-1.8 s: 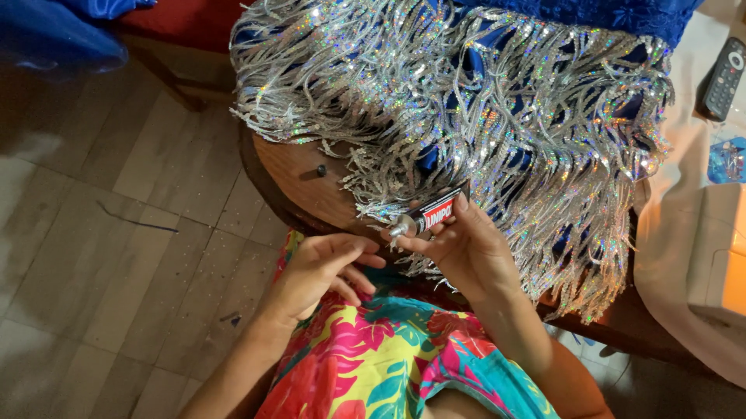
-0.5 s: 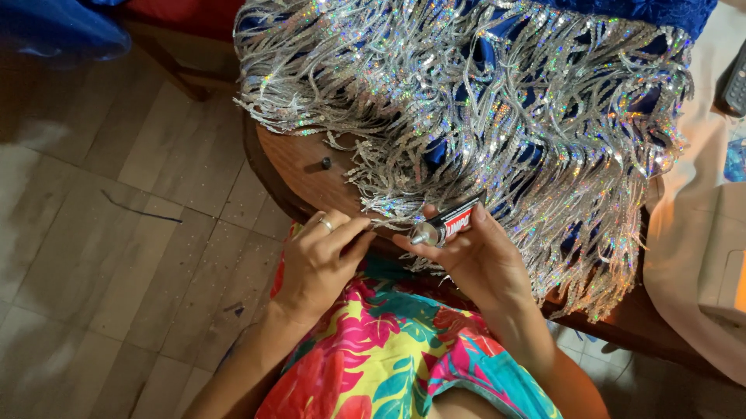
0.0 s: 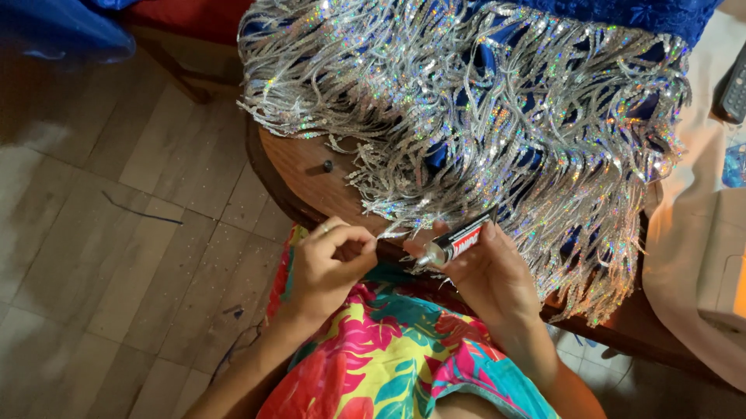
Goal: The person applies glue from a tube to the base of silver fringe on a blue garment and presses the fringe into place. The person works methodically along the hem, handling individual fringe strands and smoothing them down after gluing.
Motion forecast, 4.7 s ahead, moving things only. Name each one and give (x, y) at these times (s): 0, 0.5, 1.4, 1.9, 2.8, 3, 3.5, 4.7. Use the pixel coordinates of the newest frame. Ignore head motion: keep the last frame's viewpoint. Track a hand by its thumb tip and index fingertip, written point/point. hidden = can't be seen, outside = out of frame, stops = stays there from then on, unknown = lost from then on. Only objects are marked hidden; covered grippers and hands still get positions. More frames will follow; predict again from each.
black and red glue tube: (459, 241) (450, 238) (453, 283) (451, 291) (477, 287) (469, 248) (422, 217) (462, 232)
left hand: (376, 247)/(373, 248) (385, 255)/(388, 259) (389, 263)/(395, 260) (385, 259)/(401, 263) (391, 259)/(391, 261) (390, 258)/(392, 264) (380, 265)/(386, 264) (237, 220)/(246, 269)
right hand: (495, 236)/(474, 230) (484, 230)/(464, 215) (459, 293)/(471, 281) (454, 307)/(466, 292) (512, 298)/(505, 279) (493, 241)/(474, 235) (451, 202)/(435, 207) (491, 206)/(461, 217)

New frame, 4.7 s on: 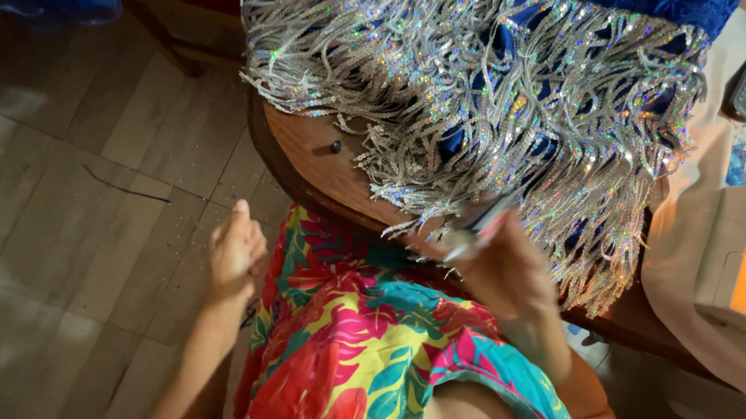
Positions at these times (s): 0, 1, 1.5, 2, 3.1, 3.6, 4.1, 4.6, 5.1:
black and red glue tube: (480, 227) (513, 258) (506, 257) (512, 263) (448, 277) (444, 280) (437, 287) (428, 311) (457, 329)
left hand: (235, 205)/(243, 256) (303, 247)/(292, 224) (292, 319)/(293, 301) (331, 261)/(346, 233) (387, 255)/(395, 247) (390, 262)/(400, 249) (385, 268)/(399, 252) (364, 253)/(393, 253) (385, 254)/(390, 251)
right hand: (511, 201)/(480, 211) (547, 259)/(528, 242) (535, 260)/(513, 247) (545, 263)/(530, 249) (451, 291)/(465, 278) (444, 299)/(460, 282) (436, 305)/(451, 288) (431, 329)/(439, 312) (457, 346)/(476, 328)

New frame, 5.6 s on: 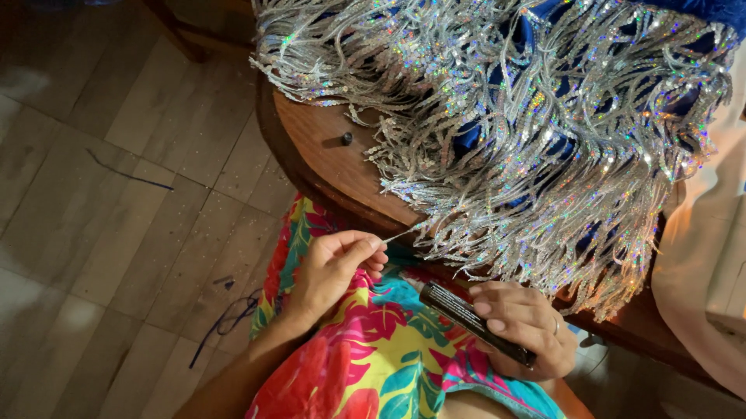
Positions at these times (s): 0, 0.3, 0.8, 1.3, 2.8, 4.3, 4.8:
black and red glue tube: (473, 322) (471, 322) (476, 327) (482, 322) (498, 300) (466, 302) (453, 315)
left hand: (374, 243)/(386, 246) (368, 240)/(383, 243) (373, 245)/(378, 243) (351, 242)/(361, 245) (398, 236)/(400, 237) (403, 254)/(417, 263) (407, 263)/(409, 264)
right hand: (476, 343)/(494, 325) (477, 345)/(491, 322) (478, 347)/(494, 326) (488, 346)/(504, 323) (516, 323)/(523, 301) (467, 324)/(487, 308) (460, 337)/(467, 318)

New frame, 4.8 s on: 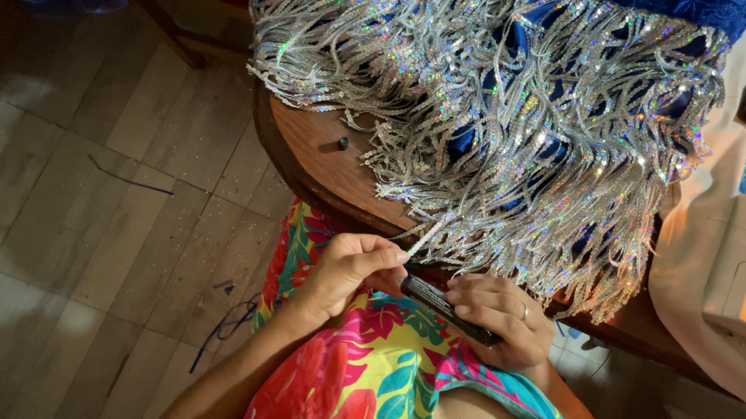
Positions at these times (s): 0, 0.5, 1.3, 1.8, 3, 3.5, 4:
black and red glue tube: (446, 307) (460, 259) (454, 227) (459, 246) (453, 203) (420, 201) (417, 204)
left hand: (403, 258)/(405, 259) (387, 253)/(395, 257) (384, 252)/(390, 253) (329, 223)/(329, 216) (399, 227)/(398, 225) (387, 228)/(397, 227) (413, 238)/(394, 212)
right hand: (453, 328)/(460, 310) (490, 246)/(466, 238) (486, 223)/(467, 211) (488, 234)/(461, 234) (487, 197)/(460, 194) (451, 199)/(440, 194) (449, 203)/(438, 200)

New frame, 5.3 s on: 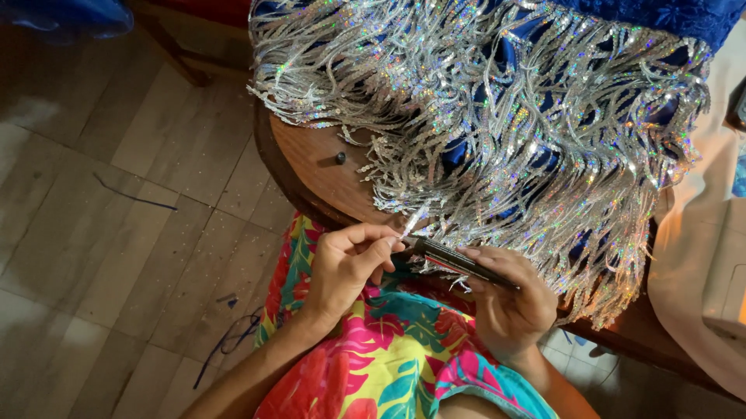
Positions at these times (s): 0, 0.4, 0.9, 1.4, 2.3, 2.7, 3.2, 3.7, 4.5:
black and red glue tube: (460, 263) (455, 265) (449, 276) (464, 309) (499, 233) (447, 209) stops
left hand: (390, 240)/(401, 237) (392, 241)/(404, 236) (382, 229)/(403, 244) (382, 227)/(397, 248) (397, 242)/(392, 242) (385, 238)/(384, 243) (382, 234)/(377, 241) (386, 234)/(374, 235) (381, 225)/(357, 239)
right hand: (473, 277)/(482, 261) (464, 276)/(475, 267) (450, 289)/(467, 276) (484, 330)/(482, 309) (532, 231)/(514, 224) (475, 209)/(467, 211) stops

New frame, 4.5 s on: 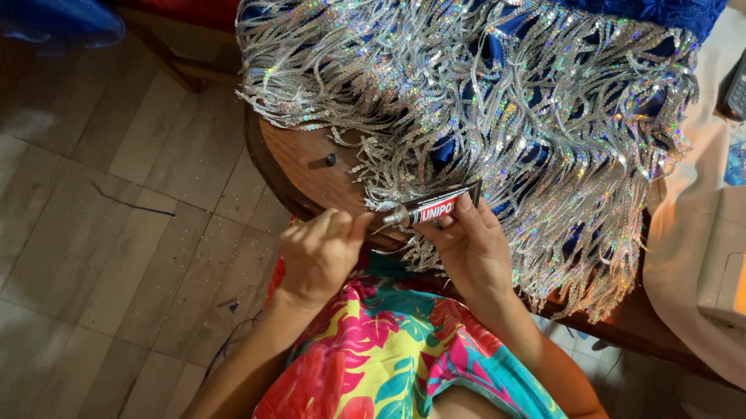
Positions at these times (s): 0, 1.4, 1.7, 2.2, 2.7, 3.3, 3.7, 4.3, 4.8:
black and red glue tube: (434, 207) (580, 248) (582, 253) (508, 241) (516, 249) (542, 245) (543, 247) (551, 258) (544, 260)
left hand: (371, 221)/(348, 237) (401, 230)/(405, 234) (396, 222)/(394, 237) (412, 236)/(414, 238) (405, 245)/(411, 248) (421, 230)/(418, 234) (437, 230)/(383, 246) (407, 206)/(399, 223) (416, 235)/(417, 238)
right hand: (462, 202)/(455, 200) (615, 250)/(599, 236) (615, 255)/(596, 238) (537, 239)/(514, 245) (541, 255)/(537, 240) (574, 253)/(562, 233) (576, 254)/(558, 236) (583, 265)/(569, 248) (573, 267)/(564, 249)

